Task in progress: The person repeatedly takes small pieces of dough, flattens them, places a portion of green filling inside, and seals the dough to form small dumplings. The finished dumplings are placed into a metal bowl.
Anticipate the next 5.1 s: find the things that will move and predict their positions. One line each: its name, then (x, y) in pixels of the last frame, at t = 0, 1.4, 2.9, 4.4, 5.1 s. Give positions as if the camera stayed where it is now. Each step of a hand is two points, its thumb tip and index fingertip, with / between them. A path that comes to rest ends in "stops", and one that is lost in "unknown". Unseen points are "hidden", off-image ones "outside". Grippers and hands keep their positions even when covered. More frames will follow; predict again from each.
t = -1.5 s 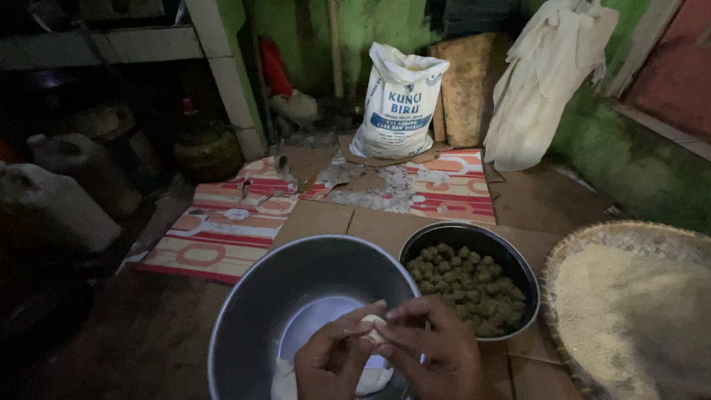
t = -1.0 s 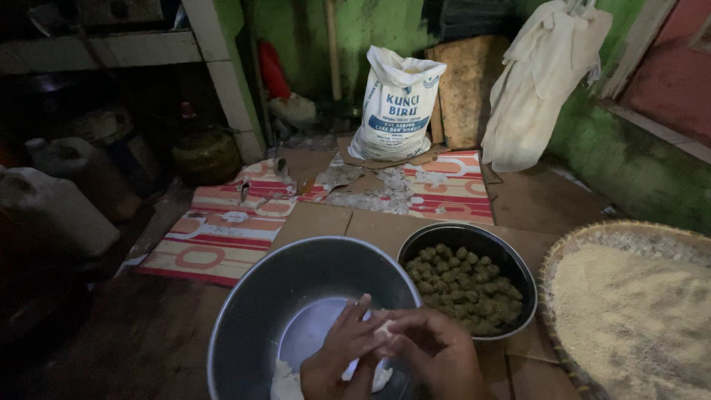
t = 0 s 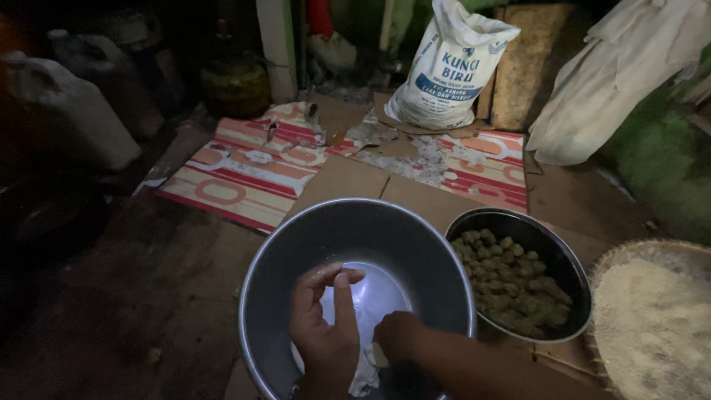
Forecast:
small piece of white dough: (379, 353) hidden (425, 310) (421, 307) (429, 308)
left hand: (341, 282)/(340, 269) (331, 282)/(360, 247) (406, 302)/(425, 276) (425, 320)/(425, 286) (404, 320)/(415, 293)
right hand: (389, 362)/(387, 352) (428, 303)/(407, 296) (421, 314)/(406, 289) (439, 319)/(443, 284) (443, 325)/(452, 306)

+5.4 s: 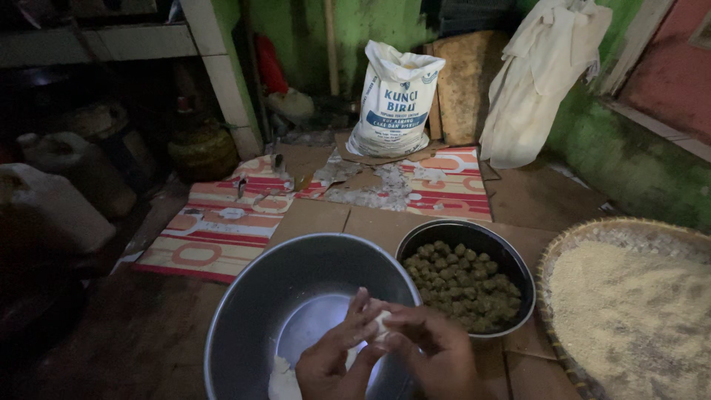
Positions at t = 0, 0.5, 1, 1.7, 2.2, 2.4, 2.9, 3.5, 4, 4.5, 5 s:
small piece of white dough: (380, 327) (530, 267) hidden hidden hidden hidden hidden hidden hidden hidden hidden
small piece of white dough: hidden hidden hidden (364, 327) (391, 333) (384, 334) hidden hidden hidden (385, 334) (359, 321)
left hand: (382, 344)/(376, 321) (300, 314)/(277, 288) (290, 313)/(279, 307) (363, 349)/(358, 325) (367, 356)/(362, 312) (368, 345)/(369, 335) (358, 333)/(348, 320) (317, 330)/(332, 281) (389, 328)/(403, 312) (372, 328)/(391, 304) (355, 316)/(364, 300)
right hand: (392, 341)/(392, 321) (544, 272)/(494, 258) (352, 368)/(340, 360) (360, 332)/(356, 325) (396, 307)/(386, 319) (376, 327)/(374, 336) (431, 275)/(424, 310) (337, 334)/(351, 285) (388, 323)/(400, 276) (383, 343)/(377, 324) (450, 313)/(458, 310)

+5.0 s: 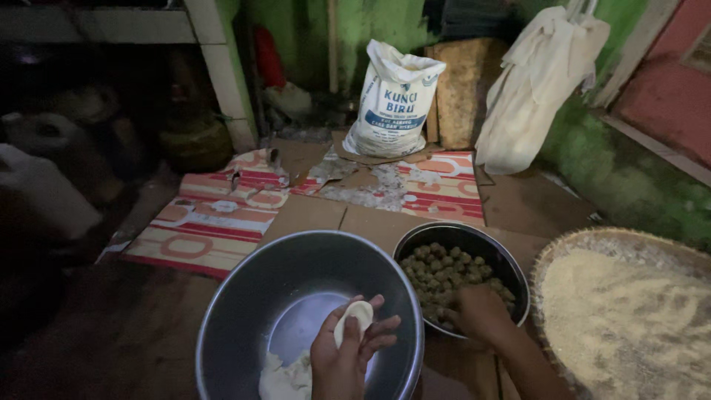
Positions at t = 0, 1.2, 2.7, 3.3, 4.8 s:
small piece of white dough: (354, 320) (379, 338) (564, 280) hidden hidden
left hand: (351, 314)/(359, 299) (381, 345)/(379, 315) (279, 309)/(284, 300) (240, 323)/(260, 322) (374, 352)/(365, 305)
right hand: (443, 315)/(451, 312) (399, 340)/(399, 311) (558, 285)/(506, 269) (340, 352)/(331, 348) (368, 306)/(357, 313)

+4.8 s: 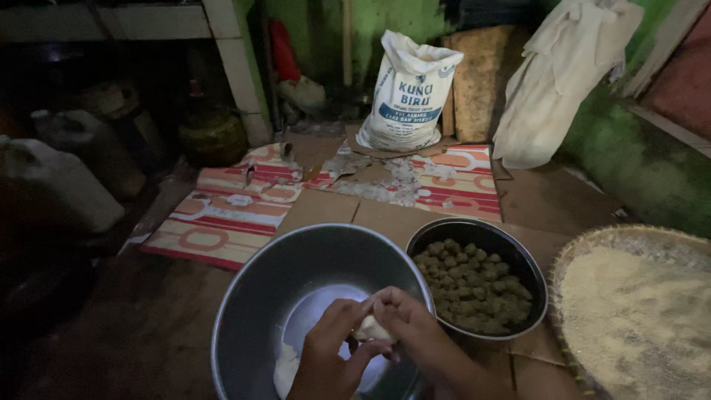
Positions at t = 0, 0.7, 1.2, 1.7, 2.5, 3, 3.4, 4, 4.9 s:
small piece of white dough: (373, 329) (426, 311) (383, 335) (350, 354) (378, 327) (352, 319) (365, 320) (386, 321) (392, 332)
left hand: (386, 348)/(377, 302) (361, 333)/(352, 322) (327, 325)/(351, 273) (309, 301)/(341, 287) (343, 311)/(381, 289) (342, 307)/(353, 299) (326, 305)/(366, 297) (392, 335)/(386, 299) (373, 333)/(385, 331)
right hand: (380, 302)/(369, 309) (432, 256)/(416, 292) (360, 312)/(383, 270) (346, 334)/(346, 290) (375, 325)/(364, 312) (492, 284)/(497, 282) (404, 310)/(411, 282) (402, 327)/(407, 302) (396, 352)/(407, 326)

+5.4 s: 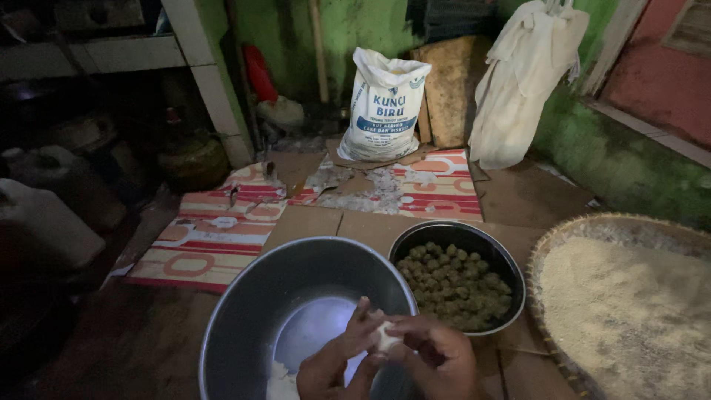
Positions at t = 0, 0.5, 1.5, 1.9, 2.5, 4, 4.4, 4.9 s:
small piece of white dough: (387, 338) (492, 287) hidden hidden hidden hidden hidden hidden
small piece of white dough: hidden hidden (312, 354) (372, 319) (368, 329) (346, 368) (352, 323) (354, 326)
left hand: (377, 348)/(375, 333) (290, 327)/(281, 297) (234, 327)/(247, 315) (301, 325)/(302, 317) (360, 344)/(357, 320) (309, 323)/(329, 288) (342, 328)/(352, 305) (325, 320)/(353, 299)
right hand: (398, 350)/(396, 331) (545, 296)/(520, 279) (301, 372)/(309, 366) (366, 282)/(368, 317) (368, 317)/(365, 324) (336, 325)/(348, 281) (362, 315)/(359, 277) (351, 324)/(336, 305)

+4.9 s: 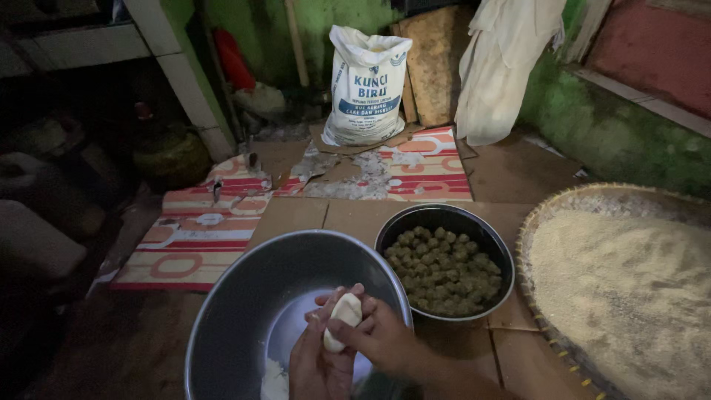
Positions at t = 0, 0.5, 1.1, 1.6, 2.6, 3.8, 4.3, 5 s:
small piece of white dough: (342, 321) (315, 327) (331, 319) (344, 327) (354, 325) hidden hidden hidden
left hand: (311, 317)/(340, 293) (307, 315)/(314, 304) (293, 315)/(333, 292) (348, 338)/(340, 305) (348, 349)/(333, 304) (213, 338)/(226, 335) (211, 356)/(202, 345) (209, 358)/(204, 343)
right hand: (339, 320)/(323, 301) (428, 273)/(433, 258) (348, 335)/(350, 304) (364, 332)/(364, 309) (372, 343)/(364, 308) (336, 353)/(337, 347) outside/(270, 372) outside

